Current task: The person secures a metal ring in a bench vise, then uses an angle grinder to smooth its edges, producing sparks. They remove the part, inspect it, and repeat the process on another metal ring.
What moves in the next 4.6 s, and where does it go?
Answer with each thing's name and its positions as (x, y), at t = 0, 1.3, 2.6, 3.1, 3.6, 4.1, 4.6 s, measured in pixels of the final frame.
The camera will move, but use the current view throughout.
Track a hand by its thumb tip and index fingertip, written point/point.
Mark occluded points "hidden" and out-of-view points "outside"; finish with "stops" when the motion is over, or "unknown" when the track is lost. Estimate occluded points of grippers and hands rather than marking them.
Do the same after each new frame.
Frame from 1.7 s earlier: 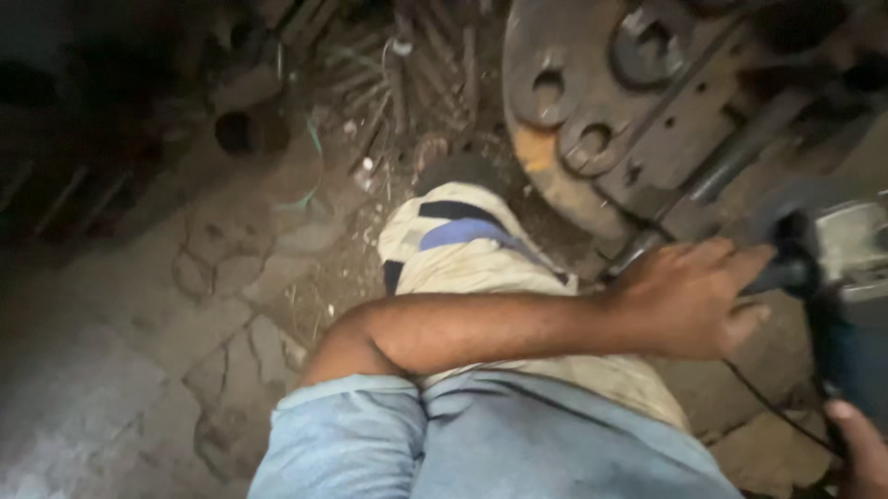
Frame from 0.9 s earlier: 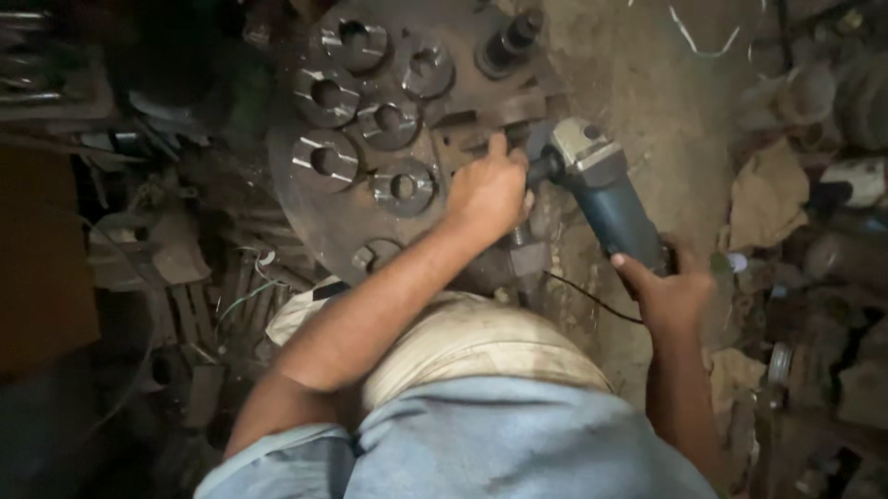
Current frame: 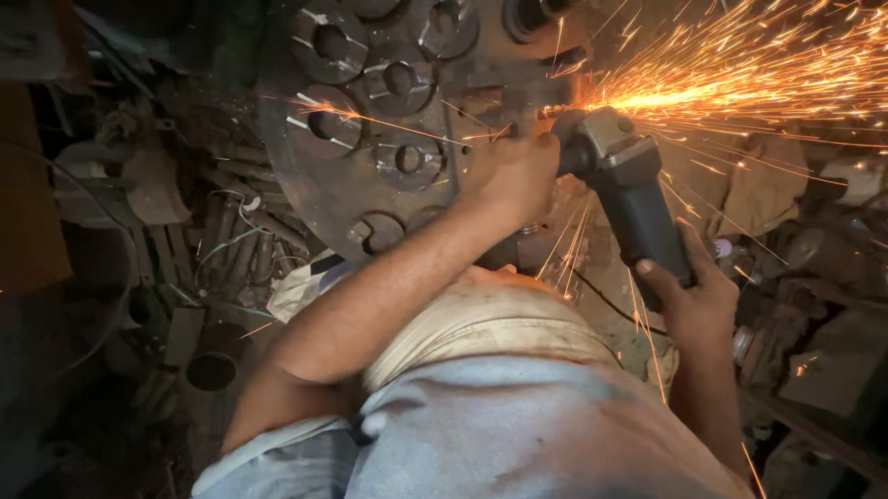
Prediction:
angle grinder: (627, 187) (635, 183) (628, 174) (636, 162) (627, 163) (633, 161) (644, 153)
left hand: (546, 191)/(538, 159) (564, 207)/(544, 188) (570, 181)/(547, 173) (566, 179)/(554, 166) (560, 179)/(549, 177) (557, 189)/(556, 183) (560, 193)/(553, 182)
right hand: (643, 267)/(683, 228) (671, 261)/(694, 211) (637, 232)/(664, 184) (647, 222)/(680, 168) (646, 225)/(677, 169) (653, 216)/(664, 174) (664, 214)/(682, 168)

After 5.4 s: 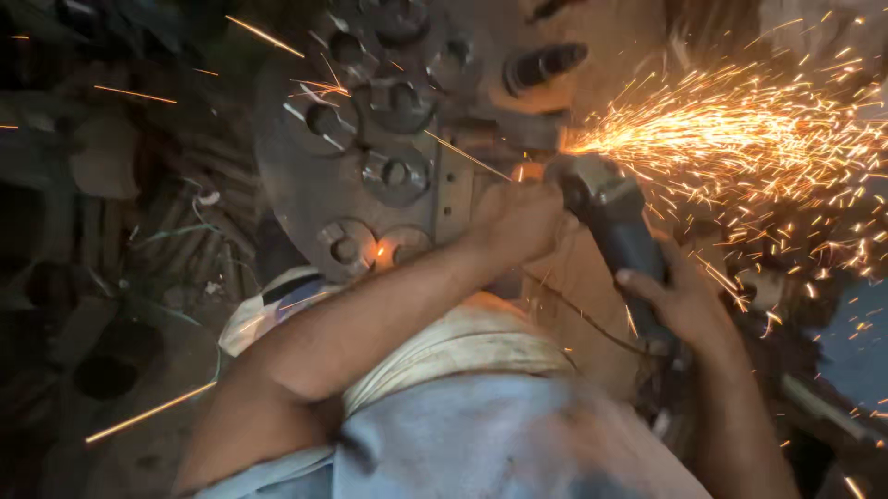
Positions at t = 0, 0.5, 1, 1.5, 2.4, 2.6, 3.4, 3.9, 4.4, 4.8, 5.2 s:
angle grinder: (616, 225) (604, 234) (601, 231) (604, 235) (606, 236) (607, 237) (606, 234) (606, 230) (614, 236) (610, 235) (598, 232)
left hand: (557, 229)/(546, 217) (555, 233)/(537, 217) (555, 228)/(533, 213) (542, 233)/(536, 216) (560, 233)/(534, 229) (565, 233)/(539, 227) (553, 234)/(545, 228) (553, 239)/(532, 213) (563, 227)/(546, 216) (556, 231)/(535, 212) (546, 229)/(523, 215)
right hand: (626, 281)/(646, 243) (600, 260)/(618, 229) (596, 258)/(630, 207) (602, 258)/(633, 208) (609, 265)/(622, 217) (608, 264)/(622, 209) (607, 262)/(618, 213) (611, 261)/(625, 208) (613, 256)/(645, 200) (609, 262)/(637, 218) (600, 260)/(632, 206)

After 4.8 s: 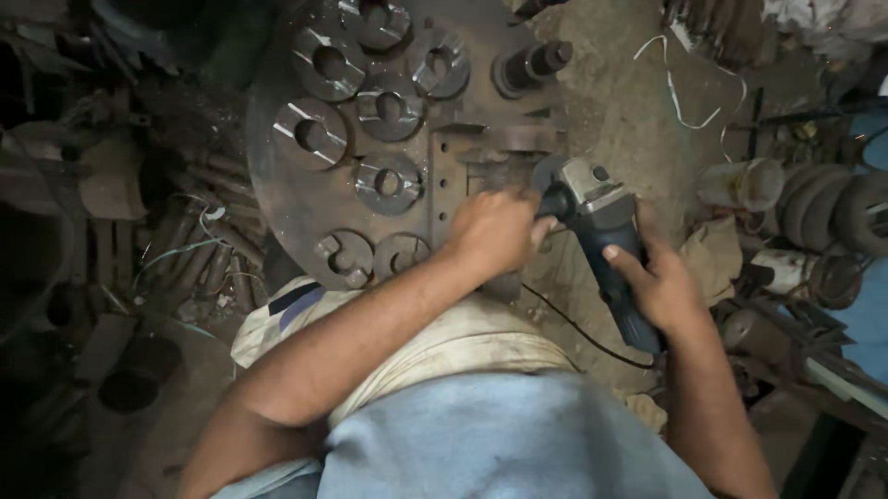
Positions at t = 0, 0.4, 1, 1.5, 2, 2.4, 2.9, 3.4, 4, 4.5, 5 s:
angle grinder: (608, 229) (595, 226) (596, 223) (601, 222) (596, 221) (599, 223) (604, 236) (585, 227) (585, 224) (581, 225) (573, 218)
left hand: (551, 228)/(530, 209) (541, 226)/(518, 213) (536, 248)/(523, 214) (534, 228)/(528, 218) (520, 234)/(517, 218) (529, 241)/(523, 219) (552, 236)/(525, 224) (527, 226)/(510, 212) (535, 227)/(512, 219) (515, 241)/(509, 222) (524, 225)/(506, 211)
right hand: (609, 256)/(637, 209) (599, 254)/(630, 197) (604, 251)/(633, 198) (609, 249)/(635, 192) (607, 254)/(630, 202) (609, 250)/(636, 197) (608, 263)/(642, 216) (588, 255)/(620, 197) (589, 254)/(605, 210) (589, 255)/(599, 206) (581, 250)/(594, 202)

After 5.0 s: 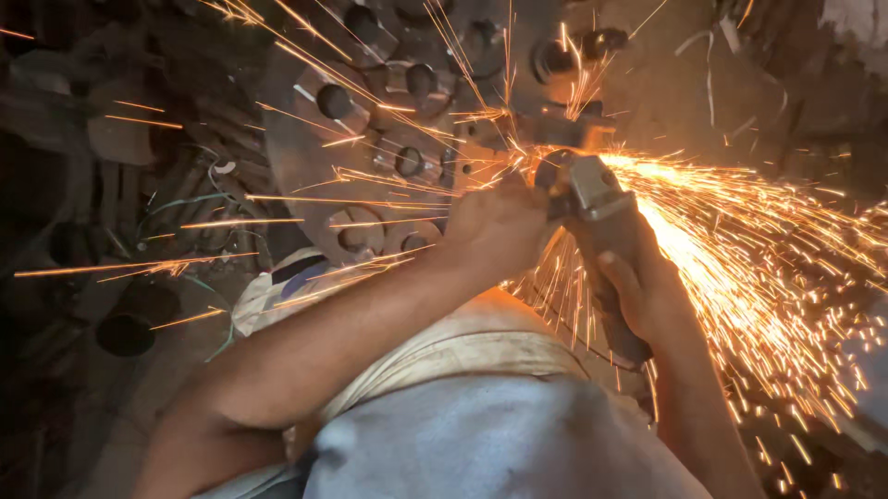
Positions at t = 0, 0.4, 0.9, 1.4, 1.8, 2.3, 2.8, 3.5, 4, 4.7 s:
angle grinder: (606, 226) (606, 228) (604, 226) (609, 219) (623, 243) (620, 228) (622, 222) (634, 224) (638, 226) (641, 227)
left hand: (553, 227)/(535, 209) (554, 223)/(532, 214) (555, 225)/(530, 214) (561, 211)/(553, 200) (577, 225)/(561, 213) (571, 223)/(543, 206) (556, 229)/(550, 214) (556, 249)/(559, 234) (568, 254)/(565, 241) (568, 245)/(568, 242)
right hand: (608, 260)/(630, 211) (610, 262)/(633, 214) (606, 258)/(628, 206) (611, 245)/(630, 210) (608, 265)/(626, 244) (596, 268)/(636, 235) (604, 267)/(635, 212) (622, 270)/(644, 213) (631, 273)/(638, 216) (634, 275)/(639, 223)

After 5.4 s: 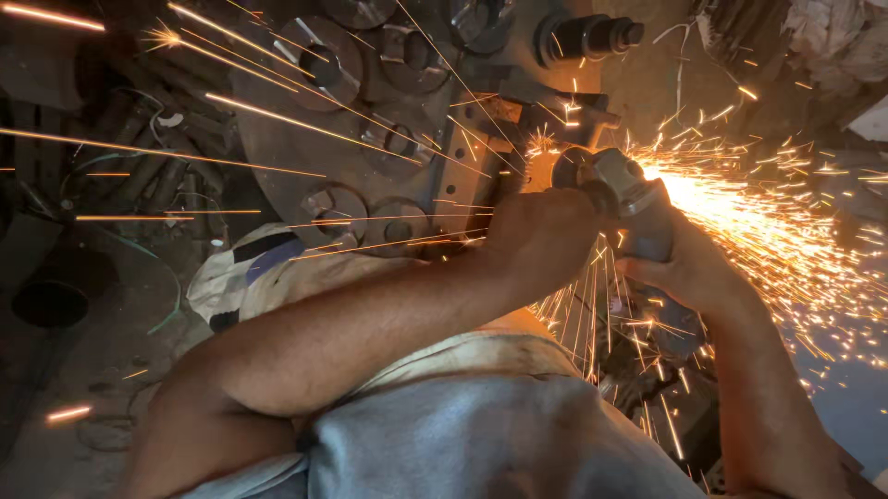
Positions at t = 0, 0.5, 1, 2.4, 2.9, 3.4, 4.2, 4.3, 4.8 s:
angle grinder: (640, 222) (638, 221) (633, 220) (616, 226) (602, 222) (614, 226) (600, 223) (602, 222) (616, 235)
left hand: (570, 230)/(586, 205) (561, 238)/(559, 220) (556, 240)/(561, 232) (539, 229)/(538, 215) (520, 238)/(527, 222) (531, 239)/(540, 217) (532, 232)/(522, 212) (539, 228)/(542, 208) (559, 229)/(538, 208)
right hand: (622, 269)/(629, 217) (620, 267)/(626, 206) (621, 268)/(636, 213) (580, 266)/(635, 223) (574, 265)/(615, 224) (584, 263)/(631, 233) (574, 263)/(610, 231) (568, 258)/(620, 225) (586, 272)/(629, 240)

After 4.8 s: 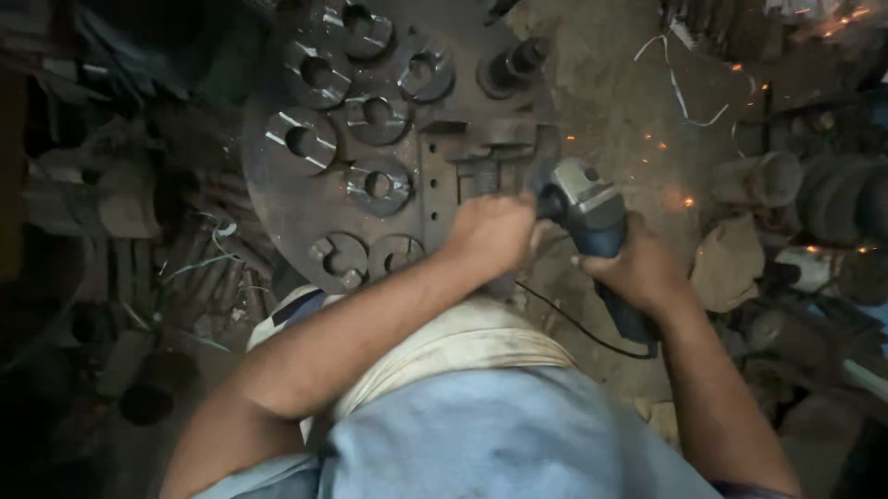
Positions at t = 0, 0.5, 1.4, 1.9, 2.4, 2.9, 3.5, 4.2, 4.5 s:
angle grinder: (597, 225) (586, 214) (583, 213) (607, 216) (579, 211) (584, 211) (593, 211) (588, 217) (565, 217)
left hand: (540, 230)/(519, 218) (513, 226)/(512, 214) (518, 230)/(508, 219) (545, 219)/(533, 206) (527, 217)/(504, 203) (533, 213)/(515, 205) (533, 222)/(521, 209) (520, 217)/(514, 205) (508, 231)/(486, 218)
right hand: (582, 265)/(618, 229) (573, 254)/(602, 203) (566, 254)/(599, 209) (589, 253)/(621, 218) (565, 248)/(594, 212) (566, 249)/(600, 212) (581, 251)/(615, 222) (576, 260)/(606, 225) (549, 260)/(579, 209)

